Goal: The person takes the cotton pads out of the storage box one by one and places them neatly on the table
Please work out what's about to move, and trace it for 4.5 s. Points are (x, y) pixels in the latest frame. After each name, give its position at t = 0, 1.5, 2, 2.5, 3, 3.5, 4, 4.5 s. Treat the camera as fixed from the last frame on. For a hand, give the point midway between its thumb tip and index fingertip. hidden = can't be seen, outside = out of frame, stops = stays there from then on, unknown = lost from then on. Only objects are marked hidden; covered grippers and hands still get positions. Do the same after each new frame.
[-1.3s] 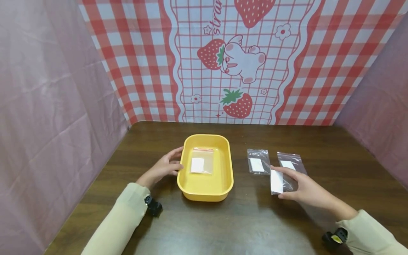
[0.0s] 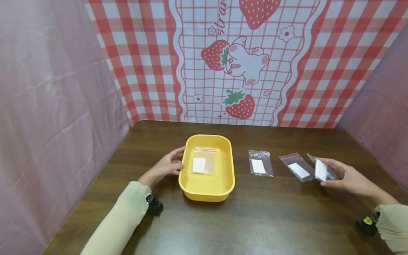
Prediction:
right hand: (321, 170) (328, 167) (327, 168) (329, 163) (324, 159) (307, 157) (284, 153) (263, 147)

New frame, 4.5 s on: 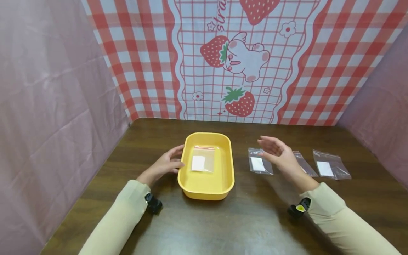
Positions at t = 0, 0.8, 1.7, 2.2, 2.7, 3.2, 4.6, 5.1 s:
cotton pad in clear zip bag: (203, 159) (203, 159) (203, 159) (203, 159) (201, 160) (202, 159) (202, 147) (210, 146)
right hand: (263, 145) (229, 133) (210, 122) (201, 139) (201, 157) (203, 159) (202, 149) (211, 147)

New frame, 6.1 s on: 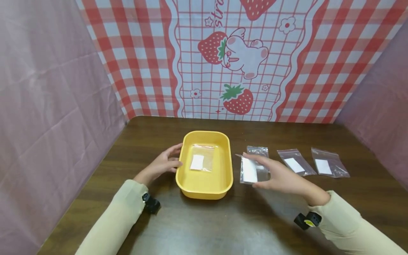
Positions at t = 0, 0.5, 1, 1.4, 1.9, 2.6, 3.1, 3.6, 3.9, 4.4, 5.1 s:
cotton pad in clear zip bag: (252, 170) (267, 189) (268, 203) (267, 201) (267, 202) (263, 204) stops
right hand: (251, 169) (265, 188) (266, 203) (265, 205) (264, 201) (253, 180) (245, 168) (237, 154) (230, 148) (220, 136) (206, 125)

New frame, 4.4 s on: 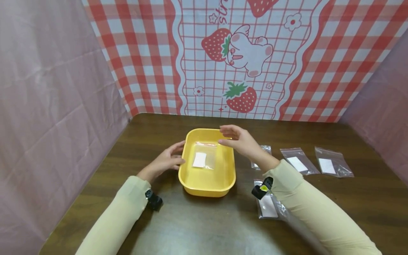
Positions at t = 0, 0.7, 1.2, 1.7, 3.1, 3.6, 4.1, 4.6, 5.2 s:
cotton pad in clear zip bag: (204, 156) (204, 156) (204, 156) (203, 157) (201, 148) (202, 143) (210, 145) (225, 156) (252, 164)
right hand: (223, 135) (209, 123) (205, 135) (202, 154) (204, 150) (204, 143) (211, 145) (225, 154) (252, 162)

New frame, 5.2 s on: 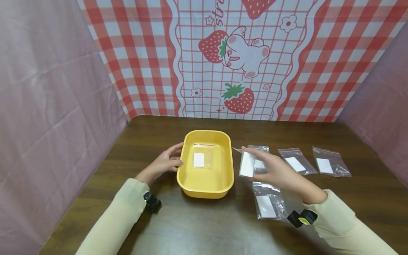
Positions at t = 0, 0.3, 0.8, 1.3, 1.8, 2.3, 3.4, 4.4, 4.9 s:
cotton pad in clear zip bag: (250, 164) (261, 172) (280, 185) (301, 192) (307, 201) (306, 204) (304, 199) stops
right hand: (249, 163) (262, 170) (280, 183) (301, 191) (306, 200) (307, 205) (290, 176) (269, 158) (254, 149)

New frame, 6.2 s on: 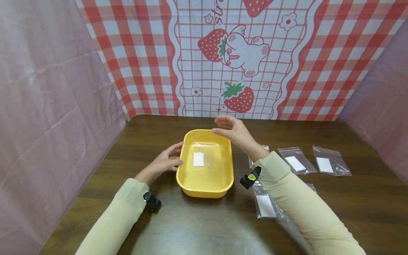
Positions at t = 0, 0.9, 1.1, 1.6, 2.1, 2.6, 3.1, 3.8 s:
right hand: (217, 124) (199, 137) (200, 145) (203, 158) (204, 159) (202, 156) (201, 158) (200, 161)

